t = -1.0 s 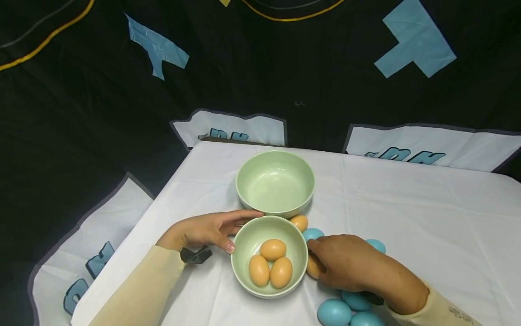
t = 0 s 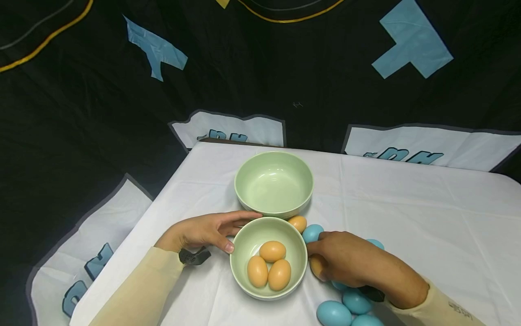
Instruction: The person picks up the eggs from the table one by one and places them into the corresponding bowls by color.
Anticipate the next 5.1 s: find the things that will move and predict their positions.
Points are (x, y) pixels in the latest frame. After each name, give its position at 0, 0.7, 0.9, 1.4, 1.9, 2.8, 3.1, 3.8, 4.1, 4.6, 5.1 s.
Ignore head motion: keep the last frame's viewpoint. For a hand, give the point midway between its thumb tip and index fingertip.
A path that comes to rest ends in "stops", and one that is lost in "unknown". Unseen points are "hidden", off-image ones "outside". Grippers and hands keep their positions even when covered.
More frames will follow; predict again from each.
brown egg: (319, 266) (323, 252) (325, 246) (323, 232) (313, 224) (298, 229) (297, 230) (280, 236) (273, 234) (264, 237) (266, 238)
right hand: (306, 268) (307, 253) (311, 248) (311, 237) (300, 233) (287, 240) (287, 242) (272, 248) (267, 248) (263, 252) (263, 251)

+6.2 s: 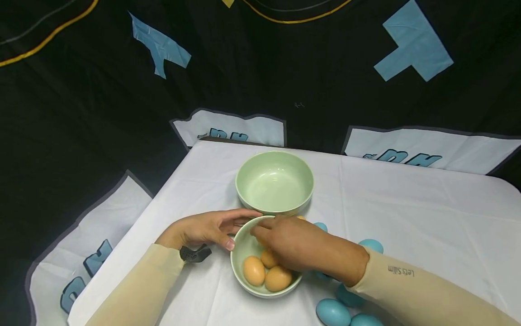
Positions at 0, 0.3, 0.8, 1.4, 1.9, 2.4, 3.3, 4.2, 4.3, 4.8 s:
brown egg: (300, 219) (300, 219) (300, 219) (300, 219) (300, 219) (300, 219) hidden (304, 231) (305, 227) (310, 216)
right hand: (255, 241) (256, 246) (257, 254) (265, 268) (291, 276) (298, 238) (288, 230) (293, 231) (293, 228) (298, 222)

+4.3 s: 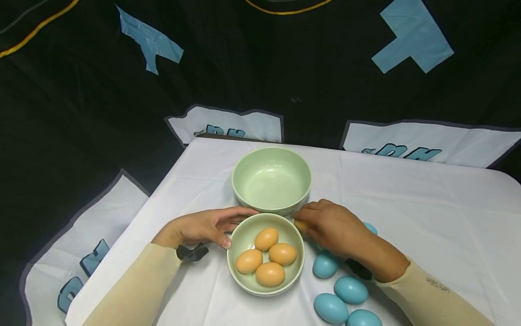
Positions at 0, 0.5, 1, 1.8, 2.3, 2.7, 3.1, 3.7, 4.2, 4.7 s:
brown egg: (301, 225) (306, 214) (302, 208) (288, 214) (280, 220) (273, 226) (266, 232) (257, 251) (258, 256) (265, 252)
right hand: (290, 225) (294, 220) (292, 217) (279, 223) unknown

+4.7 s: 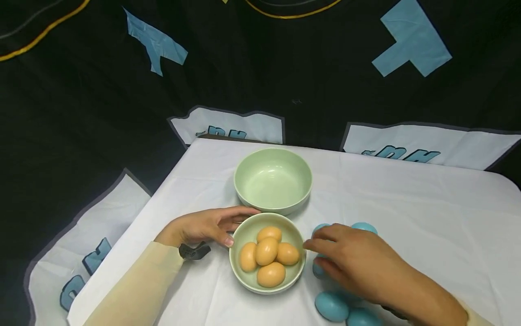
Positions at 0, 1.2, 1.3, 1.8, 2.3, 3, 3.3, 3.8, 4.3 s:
brown egg: hidden (368, 254) (368, 253) (372, 253) (367, 258) (361, 238) (360, 232) (356, 221) (344, 212)
blue egg: (364, 230) (364, 230) (364, 230) (364, 225) (357, 203) stops
right hand: (304, 255) (357, 256) (357, 255) (361, 256) (354, 259) (345, 238) (346, 234) (343, 229) (334, 222)

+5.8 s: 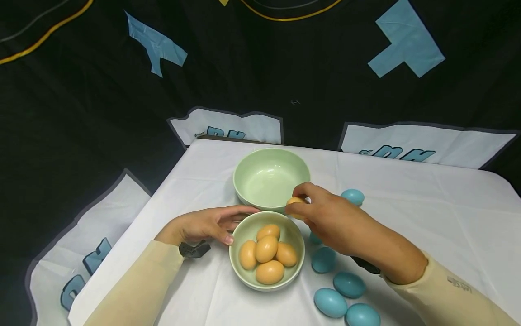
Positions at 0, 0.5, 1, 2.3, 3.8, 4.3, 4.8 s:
brown egg: (297, 207) (282, 209) (267, 217) hidden (253, 234) stops
right hand: (289, 219) (278, 220) (264, 229) (241, 235) (337, 196) (341, 199) (343, 198)

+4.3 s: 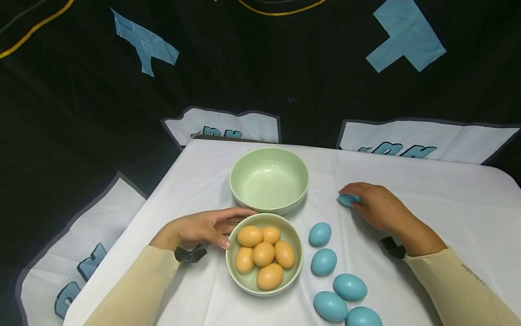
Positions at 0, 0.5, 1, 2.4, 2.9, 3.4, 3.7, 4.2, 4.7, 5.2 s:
large green bowl: (269, 180) (269, 180) (269, 180) (269, 181) (269, 181) (269, 181) (272, 181) (288, 183) stops
left hand: (238, 230) (238, 229) (229, 201) (240, 168) (233, 173) (234, 174) (236, 174) (252, 176) (256, 176) (256, 178)

